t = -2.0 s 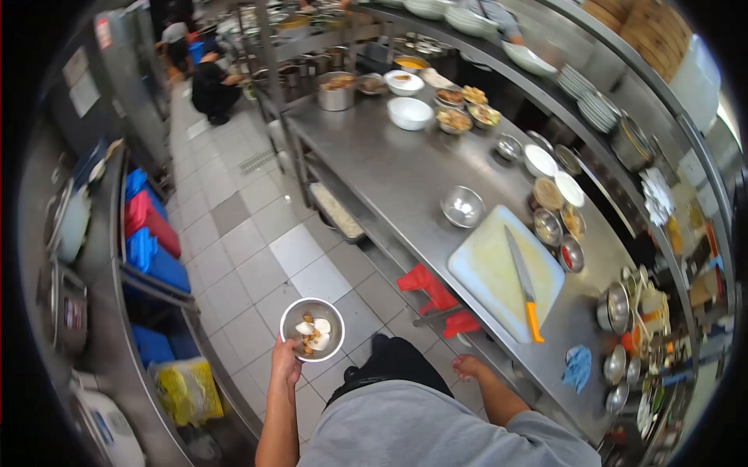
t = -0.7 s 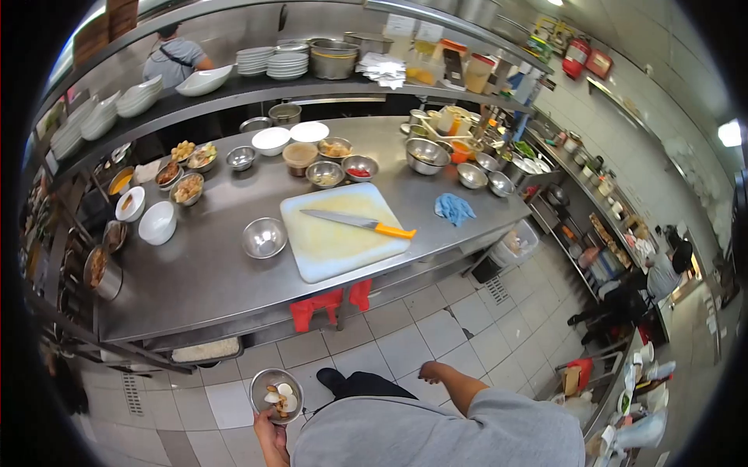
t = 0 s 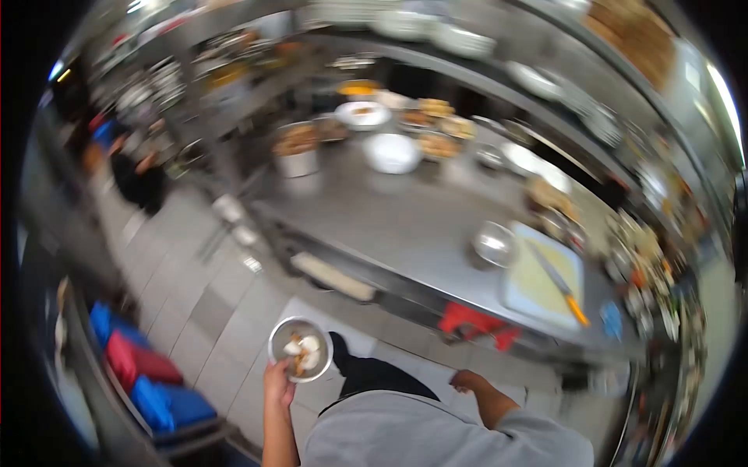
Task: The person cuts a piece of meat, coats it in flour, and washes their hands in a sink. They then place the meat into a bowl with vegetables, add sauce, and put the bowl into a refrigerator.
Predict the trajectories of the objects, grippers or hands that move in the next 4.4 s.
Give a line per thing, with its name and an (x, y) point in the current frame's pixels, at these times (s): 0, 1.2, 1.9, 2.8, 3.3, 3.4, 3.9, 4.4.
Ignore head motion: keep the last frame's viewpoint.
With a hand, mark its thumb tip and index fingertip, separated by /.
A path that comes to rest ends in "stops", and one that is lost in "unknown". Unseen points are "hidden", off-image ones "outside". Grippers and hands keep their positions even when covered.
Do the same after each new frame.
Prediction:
steel bowl with onion and vegetables: (300, 349) (203, 252) (325, 328) (503, 242) (527, 259) (538, 273) (484, 259) (438, 289)
medium empty steel bowl: (493, 244) (493, 244) (493, 244) (493, 244) (493, 244) (521, 285) (506, 206) (499, 165)
left hand: (289, 363)/(287, 350) (192, 260)/(200, 259) (309, 330)/(317, 331) (496, 241)/(494, 246) (521, 253)/(518, 257) (535, 266)/(531, 269) (477, 259)/(473, 258) (434, 293)/(429, 293)
right hand: (446, 384)/(451, 388) (307, 283)/(313, 282) (394, 437)/(395, 438) (512, 403)/(508, 402) (579, 301)/(568, 298) (575, 279)/(559, 279) (533, 205)/(532, 206) (510, 170)/(512, 169)

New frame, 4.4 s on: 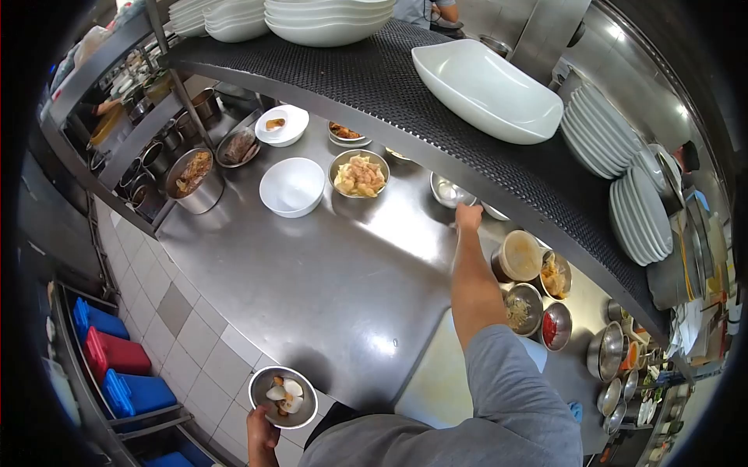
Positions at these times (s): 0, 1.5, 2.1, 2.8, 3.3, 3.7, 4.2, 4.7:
steel bowl with onion and vegetables: (283, 397) (533, 466) outside (546, 463) (556, 464) outside outside outside
medium empty steel bowl: (453, 188) (624, 429) (610, 427) (593, 441) (594, 443) (591, 445) (590, 453) outside
small empty steel bowl: (451, 189) (633, 433) (620, 432) (605, 449) (603, 451) (624, 436) (631, 432) (631, 432)
small empty steel bowl: (615, 418) (615, 418) (604, 433) (590, 450) (592, 452) (619, 439) (626, 436) (626, 436)
left hand: (267, 406)/(271, 397) outside/(526, 462) outside outside/(538, 462) outside/(550, 461) outside/(546, 464) outside outside
right hand: (463, 203)/(468, 201) (625, 448)/(625, 447) (626, 439)/(633, 431) (619, 443)/(623, 437) (623, 443)/(624, 441) (622, 446)/(615, 447) (597, 466)/(595, 462) outside

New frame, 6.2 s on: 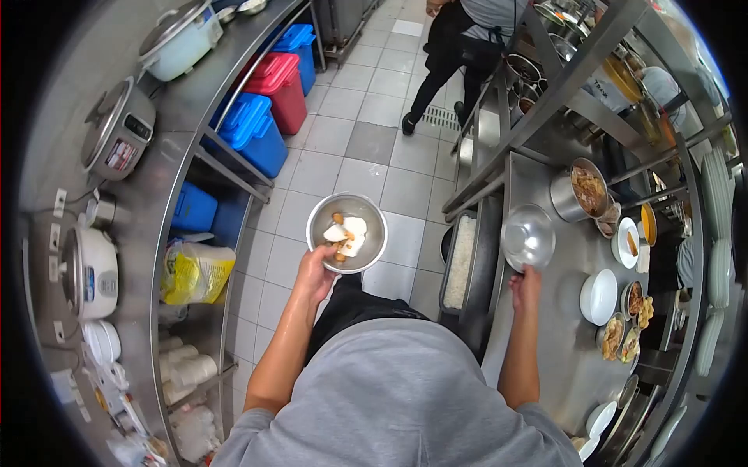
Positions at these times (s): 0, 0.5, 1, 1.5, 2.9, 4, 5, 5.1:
steel bowl with onion and vegetables: (347, 232) (394, 169) (390, 164) (428, 119) (470, 48) (465, 45) (473, 51) (479, 53)
medium empty steel bowl: (528, 237) (540, 353) (537, 415) stops
left hand: (333, 247)/(337, 238) (375, 167)/(381, 169) (372, 159)/(378, 164) (411, 113)/(414, 117) (462, 37)/(465, 46) (457, 34)/(460, 43) (464, 40)/(467, 49) (470, 42)/(473, 51)
right hand: (524, 265)/(522, 264) (526, 356)/(522, 355) (511, 276)/(512, 273) (509, 89)/(524, 90) (537, 78)/(536, 85) (542, 87)/(541, 95) (536, 97)/(534, 100) (532, 98)/(531, 101)

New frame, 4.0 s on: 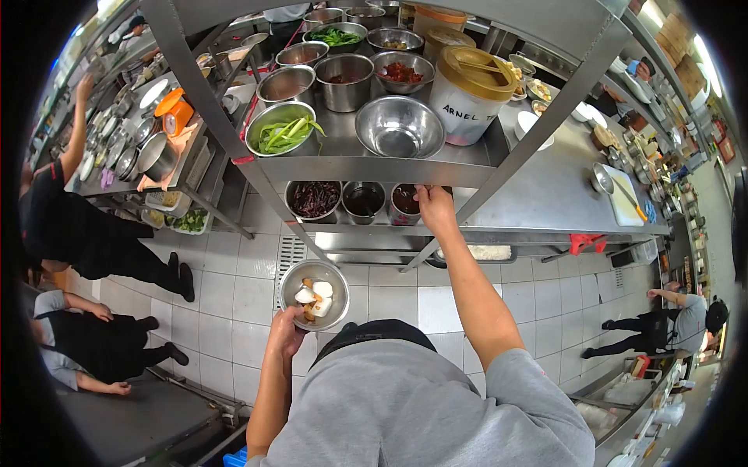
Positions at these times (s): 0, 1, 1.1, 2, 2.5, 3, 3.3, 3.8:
steel bowl with onion and vegetables: (314, 294) (334, 284) (337, 273) (380, 243) (336, 280) (208, 320) (177, 293) (170, 218)
metal sauce spoon: (418, 193) (420, 202) (419, 204) (454, 248) (424, 200) hidden hidden hidden
left hand: (300, 309)/(306, 300) (319, 299)/(326, 291) (323, 290)/(330, 282) (368, 260)/(365, 249) (326, 298)/(330, 287) (205, 338)/(208, 326) (172, 309)/(176, 299) (161, 229)/(168, 223)
right hand: (421, 186)/(421, 188) (442, 200)/(436, 202) (443, 207)/(438, 207) (443, 249)/(438, 244) (428, 205)/(427, 203) (348, 265)/(351, 263) (204, 214)/(205, 212) (315, 11)/(321, 10)

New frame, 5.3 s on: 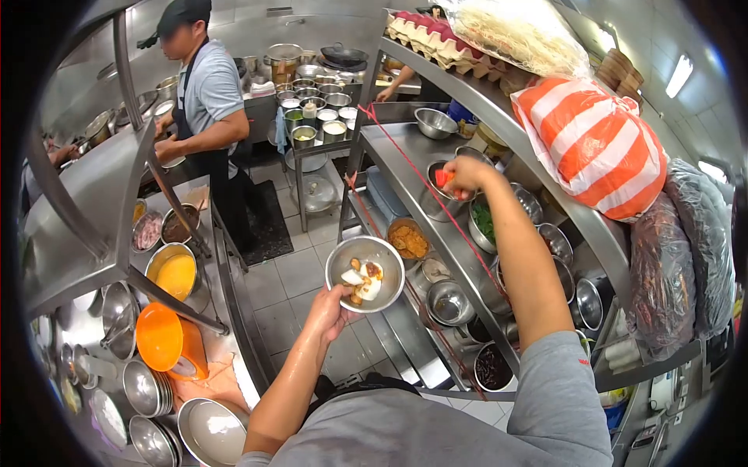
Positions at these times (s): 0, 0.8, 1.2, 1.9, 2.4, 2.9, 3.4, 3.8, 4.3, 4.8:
steel bowl with onion and vegetables: (365, 273) (364, 261) (310, 262) (248, 236) (241, 233) (235, 233) (236, 238) (239, 240) (239, 256) (254, 279)
handful of carrot and red pepper slices: (444, 179) (361, 262) (310, 262) (249, 234) (240, 231) (235, 232) (236, 237) (239, 239) (239, 254) (266, 274)
handful of pale green leek pieces: (304, 135) (304, 135) (304, 135) (304, 135) hidden hidden hidden hidden (293, 123) (249, 252)
left hand: (348, 291)/(352, 280) (350, 277)/(350, 265) (299, 278)/(300, 267) (245, 243)/(237, 246) (246, 236)/(235, 248) (241, 236)/(232, 249) (243, 241)/(235, 254) (246, 244)/(238, 257) (248, 261)/(238, 272) (254, 294)/(249, 302)
right hand: (447, 190)/(446, 185) (378, 227)/(375, 221) (338, 182)/(336, 179) (298, 138)/(304, 133) (295, 141)/(300, 137) (302, 147)/(302, 147) (300, 147)/(300, 146) (286, 134)/(298, 133) (287, 126)/(292, 128) (265, 251)/(251, 259)

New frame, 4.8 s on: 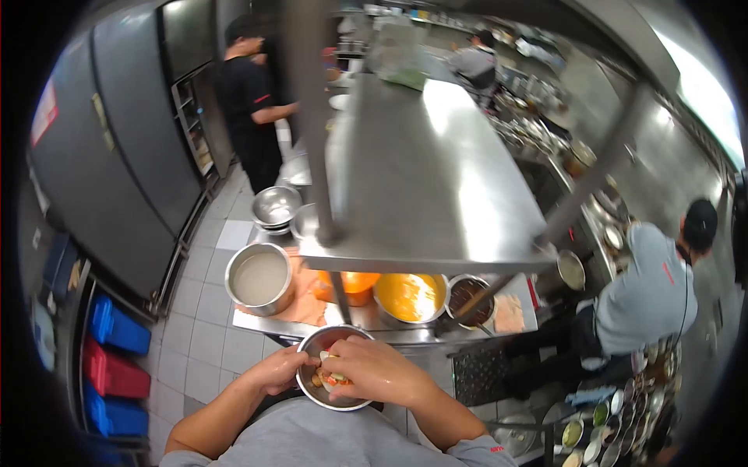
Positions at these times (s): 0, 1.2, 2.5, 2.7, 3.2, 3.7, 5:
steel bowl with onion and vegetables: (337, 367) (122, 306) (108, 258) (107, 250) hidden hidden hidden
handful of carrot and red pepper slices: (337, 381) (122, 308) hidden hidden hidden hidden hidden
handful of pale green leek pieces: (335, 372) (124, 303) hidden hidden hidden hidden hidden
grey refrigerator door: (99, 187) (99, 187) (55, 202) (50, 242) (63, 313) (66, 312) (56, 295)
steel pot of pale meat pieces: hidden hidden (99, 160) (99, 160) (95, 192) (98, 198) (106, 182)
left hand: (313, 360)/(319, 352) (121, 312)/(125, 313) (113, 228)/(112, 231) (108, 244)/(108, 249) (100, 241)/(101, 251) (103, 235)/(104, 245) (109, 220)/(109, 226)
right hand: (332, 389)/(330, 372) (105, 152)/(110, 146) (101, 161)/(92, 147) (118, 175)/(112, 177) (101, 201)/(98, 201) (97, 201)/(96, 200) (115, 191)/(117, 191)

